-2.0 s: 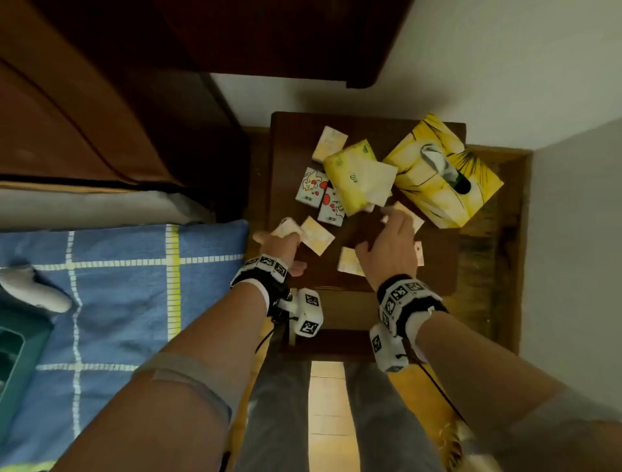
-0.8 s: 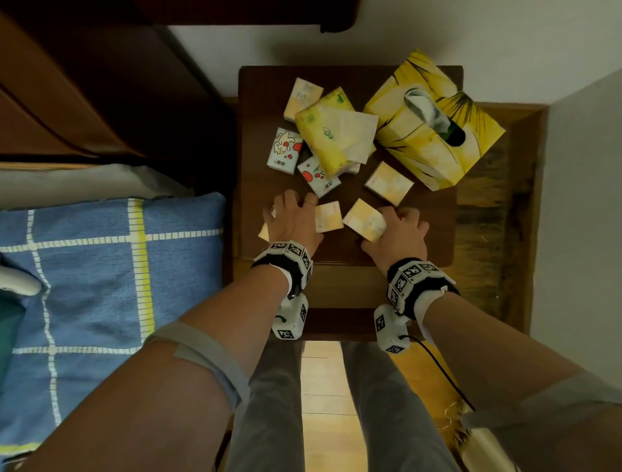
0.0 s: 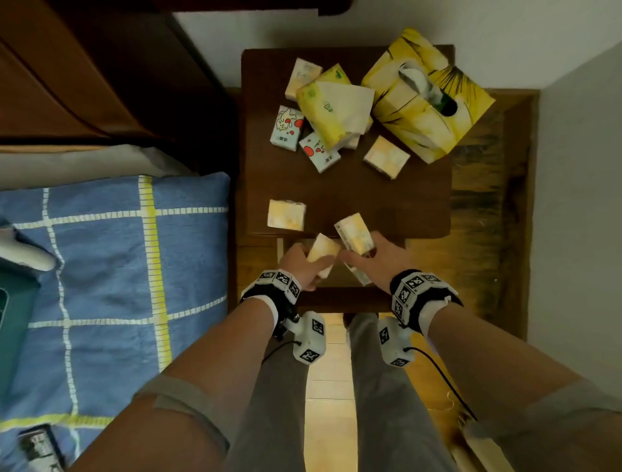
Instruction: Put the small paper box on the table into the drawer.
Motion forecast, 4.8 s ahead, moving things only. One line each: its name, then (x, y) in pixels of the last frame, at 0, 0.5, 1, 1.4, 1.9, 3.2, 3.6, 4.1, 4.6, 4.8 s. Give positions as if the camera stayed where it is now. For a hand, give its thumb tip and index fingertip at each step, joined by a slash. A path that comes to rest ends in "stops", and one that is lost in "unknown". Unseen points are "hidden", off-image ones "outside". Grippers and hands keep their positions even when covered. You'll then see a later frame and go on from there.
small yellow-white paper pack: (324, 252) (311, 267) (307, 277) hidden hidden hidden hidden hidden hidden hidden
small yellow-white paper pack: (354, 234) (320, 264) (335, 264) (292, 281) (291, 277) (299, 280) stops
small pink patterned paper pack: (361, 273) (336, 283) (336, 279) (342, 264) (342, 264) (317, 277) (317, 278) (317, 278) (317, 278) hidden
small yellow-white paper pack: (387, 157) (387, 157) (387, 157) (387, 157) (387, 157) (387, 157) (387, 157) (368, 164) (356, 186) (364, 205)
small blue cartoon paper pack: (287, 127) (287, 127) (287, 127) (287, 127) (287, 127) (287, 127) (287, 127) (291, 124) (300, 131) (317, 148)
small blue cartoon paper pack: (320, 151) (320, 151) (320, 151) (320, 151) (320, 151) (320, 151) (320, 151) (320, 152) (333, 169) (348, 182)
left hand: (333, 257)/(312, 253) (312, 267)/(305, 274) (295, 265)/(286, 255) (282, 273)/(277, 265) (282, 273)/(277, 265) (284, 268)/(273, 256) (255, 230)/(239, 224) (322, 172)/(300, 135) (333, 179)/(313, 153) (342, 187)/(333, 170)
right hand: (339, 249)/(359, 246) (317, 271)/(342, 273) (330, 274)/(350, 269) (302, 281)/(313, 271) (299, 277)/(309, 276) (323, 278)/(322, 255) (330, 229)/(329, 238) (362, 196)/(366, 161) (349, 202)/(359, 172) (352, 216)/(368, 180)

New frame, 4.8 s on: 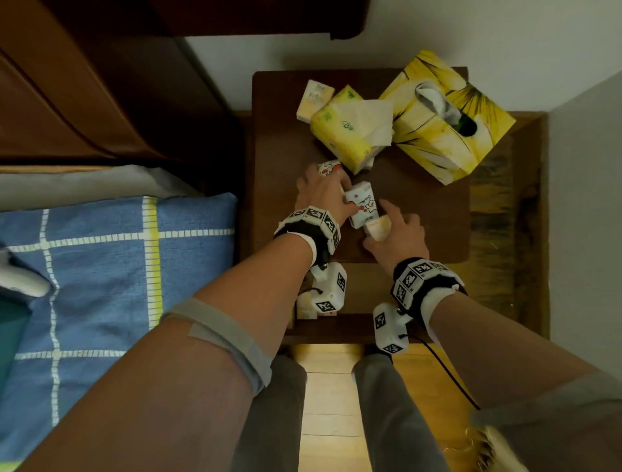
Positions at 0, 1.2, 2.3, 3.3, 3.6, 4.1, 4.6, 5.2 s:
small yellow-white paper pack: (378, 228) (331, 299) (327, 306) stops
small blue cartoon paper pack: (328, 168) (283, 291) (284, 293) (277, 284) (283, 286) (334, 271) (325, 269) (321, 269)
small blue cartoon paper pack: (362, 203) (295, 301) (316, 281) (306, 270) (302, 276) stops
left hand: (357, 209)/(347, 191) (288, 303)/(280, 286) (270, 290)/(262, 280) (269, 279)/(263, 271) (276, 292)/(266, 280) (283, 281)/(276, 270) (287, 286)/(281, 272) (281, 290)/(285, 279)
right hand: (366, 239)/(383, 202) (331, 315)/(340, 285) (319, 283)/(327, 274) (308, 285)/(314, 280) (309, 277)/(313, 276) (334, 269)/(341, 275) (316, 283)/(326, 256) (312, 282)/(325, 262)

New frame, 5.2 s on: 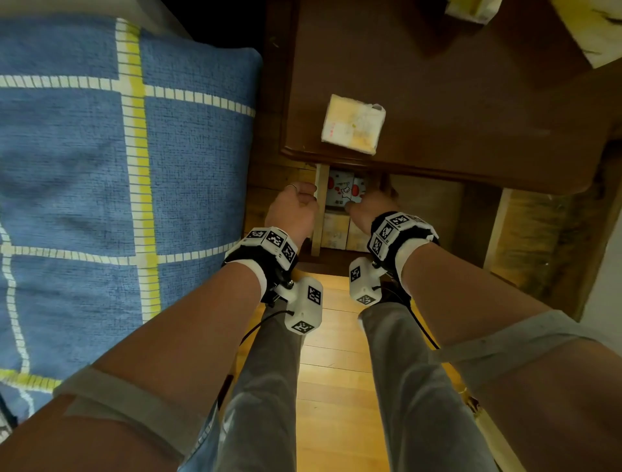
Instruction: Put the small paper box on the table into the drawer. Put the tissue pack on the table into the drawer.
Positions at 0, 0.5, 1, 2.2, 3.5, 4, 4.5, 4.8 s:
small yellow-white paper pack: (353, 125) (353, 125) (353, 125) (353, 125) (353, 125) (373, 106) (449, 93) (450, 109)
small yellow-white paper pack: hidden hidden outside outside (282, 140) (294, 137) (340, 170) (352, 216)
small yellow-white paper pack: hidden hidden hidden outside (353, 126) (362, 121) (459, 131) (393, 229)
left hand: (313, 204)/(318, 191) (312, 201)/(314, 188) (383, 82)/(368, 78) outside (329, 166)/(275, 154) (307, 152)/(289, 146) (357, 183)/(336, 174) (357, 225)/(335, 209)
right hand: (349, 202)/(365, 179) (331, 204)/(348, 173) (442, 130)/(433, 122) (464, 6)/outside (366, 164)/(347, 83) (342, 136)/(383, 109) (458, 130)/(479, 117) (389, 221)/(405, 206)

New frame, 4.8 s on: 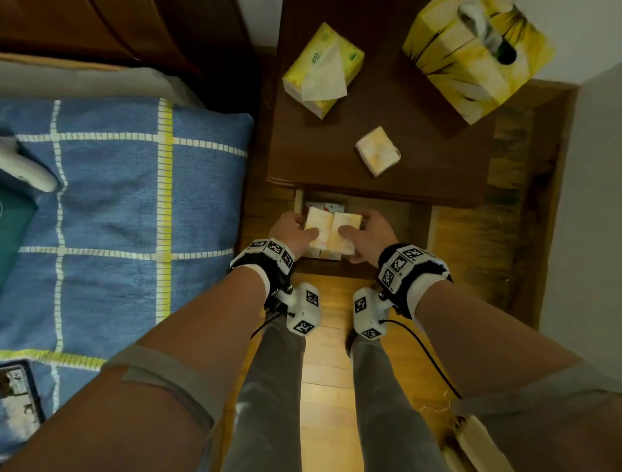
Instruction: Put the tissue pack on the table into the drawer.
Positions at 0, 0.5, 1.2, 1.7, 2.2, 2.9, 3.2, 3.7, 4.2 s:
small yellow-white paper pack: (377, 151) (377, 151) (377, 151) (377, 151) (377, 151) (377, 151) (375, 145) (377, 138) (388, 130)
small yellow-white paper pack: (344, 233) (352, 225) (331, 208) (343, 214) (334, 216) (335, 216) (335, 216) (335, 216) hidden
yellow-green soft tissue pack: (323, 70) (323, 70) (323, 70) (323, 70) (323, 70) (323, 70) (323, 70) (332, 77) (346, 126)
left hand: (318, 230)/(304, 220) (293, 224)/(297, 218) (290, 231)/(285, 210) (296, 222)/(288, 207) (295, 214)/(280, 200) (321, 198)/(318, 208) (318, 132)/(303, 98) (325, 82)/(291, 73) (343, 140)/(313, 123)
right hand: (340, 226)/(354, 218) (329, 230)/(353, 233) (318, 214)/(339, 212) (345, 211)/(353, 213) (339, 224)/(348, 217) (369, 205)/(366, 211) (372, 169)/(369, 148) (368, 144)/(394, 123) (378, 128)/(400, 123)

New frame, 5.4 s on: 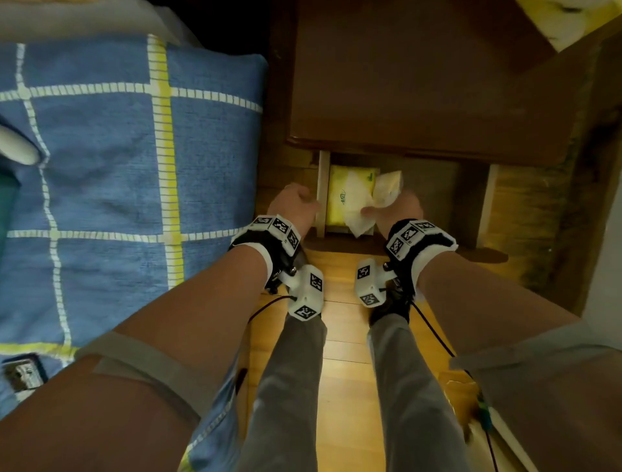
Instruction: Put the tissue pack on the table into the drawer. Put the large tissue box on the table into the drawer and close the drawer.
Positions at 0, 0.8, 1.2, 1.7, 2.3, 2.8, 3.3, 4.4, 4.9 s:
small yellow-white paper pack: (387, 188) (362, 194) (388, 189) (396, 179) (345, 173) (352, 169) stops
yellow-green soft tissue pack: (351, 198) (351, 198) (354, 202) (362, 207) (352, 204) stops
large yellow floral tissue box: (569, 18) (569, 18) (569, 18) (569, 18) (569, 18) (569, 18) (569, 18) (518, 3) (481, 112)
left hand: (315, 201)/(309, 190) (320, 205)/(315, 195) (341, 195)/(346, 180) (349, 203)/(355, 177) (309, 187)/(323, 176) (309, 182)/(329, 184) (441, 98)/(440, 86) outside (479, 110)/(441, 132)
right hand: (364, 208)/(394, 199) (349, 199)/(368, 209) (395, 193)/(396, 197) (405, 187)/(406, 173) (356, 182)/(348, 164) (367, 183)/(382, 166) (561, 83)/(560, 62) (556, 12)/(591, 6) (506, 144)/(533, 128)

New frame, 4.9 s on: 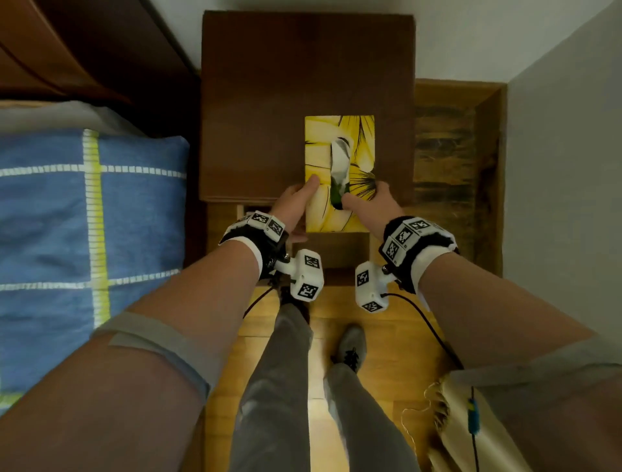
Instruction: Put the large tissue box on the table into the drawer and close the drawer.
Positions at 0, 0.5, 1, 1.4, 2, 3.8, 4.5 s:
large yellow floral tissue box: (339, 173) (334, 277) (334, 242) (340, 238) (340, 238) (341, 234) hidden
wooden nightstand drawer: (313, 248) (313, 248) (313, 248) (313, 248) (313, 248) (306, 239) (307, 208)
left hand: (318, 176)/(310, 190) (319, 271)/(315, 296) (317, 238)/(308, 247) (321, 242)/(314, 239) (333, 257)/(322, 243) (260, 264)/(263, 274) (275, 252)/(252, 221)
right hand: (343, 198)/(373, 184) (337, 293)/(347, 306) (343, 230)/(356, 252) (345, 236)/(359, 252) (367, 258)/(366, 272) (355, 262)/(354, 275) (333, 256)/(350, 226)

